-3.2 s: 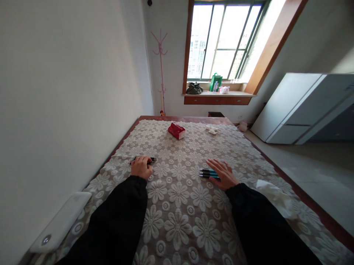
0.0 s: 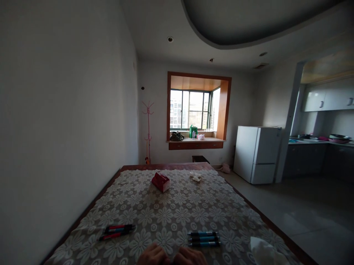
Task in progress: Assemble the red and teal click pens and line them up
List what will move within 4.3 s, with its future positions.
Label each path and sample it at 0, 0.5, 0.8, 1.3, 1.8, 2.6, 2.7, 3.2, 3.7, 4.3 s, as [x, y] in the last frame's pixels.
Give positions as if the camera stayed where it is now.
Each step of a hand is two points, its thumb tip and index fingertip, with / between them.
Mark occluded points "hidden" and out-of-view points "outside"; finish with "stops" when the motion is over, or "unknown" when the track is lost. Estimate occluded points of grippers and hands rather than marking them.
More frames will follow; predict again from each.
red click pen: hidden hidden hidden [161, 254] [167, 258] [166, 259] [166, 258] [168, 259] [166, 258] [166, 254]

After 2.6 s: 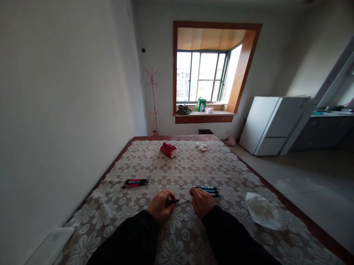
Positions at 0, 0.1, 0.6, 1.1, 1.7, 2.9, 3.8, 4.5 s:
right hand: [194, 199]/[190, 196] [194, 198]/[189, 195] [186, 204]/[182, 204] [189, 199]/[187, 200] [185, 206]/[183, 204] [186, 206]/[184, 205] stops

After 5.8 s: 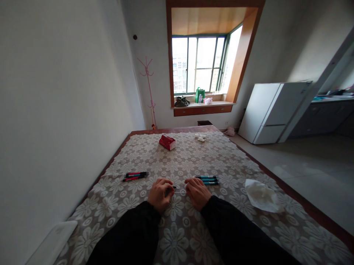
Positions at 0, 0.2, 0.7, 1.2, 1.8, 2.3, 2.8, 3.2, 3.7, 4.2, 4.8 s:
left hand: [173, 191]/[174, 192] [174, 192]/[175, 193] [165, 196]/[169, 192] [170, 199]/[171, 196] [171, 196]/[173, 196] [170, 188]/[174, 186] [159, 191]/[164, 187] [160, 202]/[167, 199] [163, 199]/[167, 197] [165, 197]/[169, 196] [173, 192]/[174, 191]
right hand: [189, 192]/[186, 192] [187, 191]/[185, 192] [187, 193]/[185, 193] [187, 193]/[186, 194] [187, 193]/[186, 194] [185, 193]/[184, 195] [186, 191]/[186, 193] [186, 192]/[186, 194] [186, 198]/[185, 198] [184, 199]/[183, 199] [184, 195]/[182, 196]

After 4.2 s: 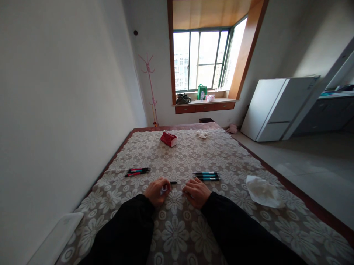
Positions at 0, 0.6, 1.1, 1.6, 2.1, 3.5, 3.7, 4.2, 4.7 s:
red click pen: [173, 183] [176, 183] [172, 181] [173, 183] [179, 188] [175, 187] stops
left hand: [167, 192]/[170, 191] [175, 188]/[175, 186] [170, 183]/[173, 182] [170, 186]/[174, 184] [176, 191]/[181, 188] [173, 189]/[179, 188] stops
right hand: [185, 194]/[184, 194] [185, 190]/[183, 191] [189, 185]/[189, 187] [189, 187]/[189, 188] [185, 188]/[185, 190] [188, 185]/[187, 186] stops

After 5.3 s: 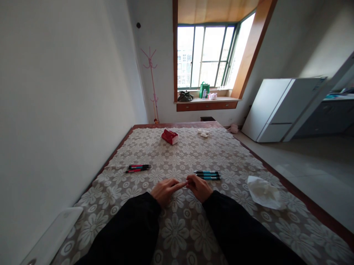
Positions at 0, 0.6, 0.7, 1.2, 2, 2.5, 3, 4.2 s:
left hand: [171, 191]/[186, 184] [167, 193]/[185, 184] [167, 193]/[186, 184] [168, 192]/[186, 184] [164, 192]/[184, 180] [165, 191]/[185, 182] [176, 187]/[178, 184] [178, 190]/[180, 187]

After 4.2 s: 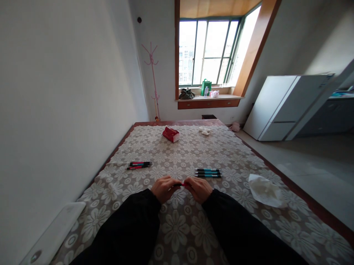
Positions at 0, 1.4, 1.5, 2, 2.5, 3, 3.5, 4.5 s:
red click pen: [181, 184] [181, 184] [181, 182] [181, 184] [185, 184] [187, 186] stops
left hand: [179, 188]/[181, 185] [179, 186]/[180, 182] [178, 185]/[179, 181] [177, 182]/[173, 191] [181, 186]/[181, 184] [183, 183]/[181, 192] [183, 186]/[183, 188] [184, 186]/[180, 193]
right hand: [185, 186]/[185, 186] [185, 183]/[187, 186] [185, 182]/[186, 185] [185, 184]/[186, 184] [188, 186]/[190, 186] stops

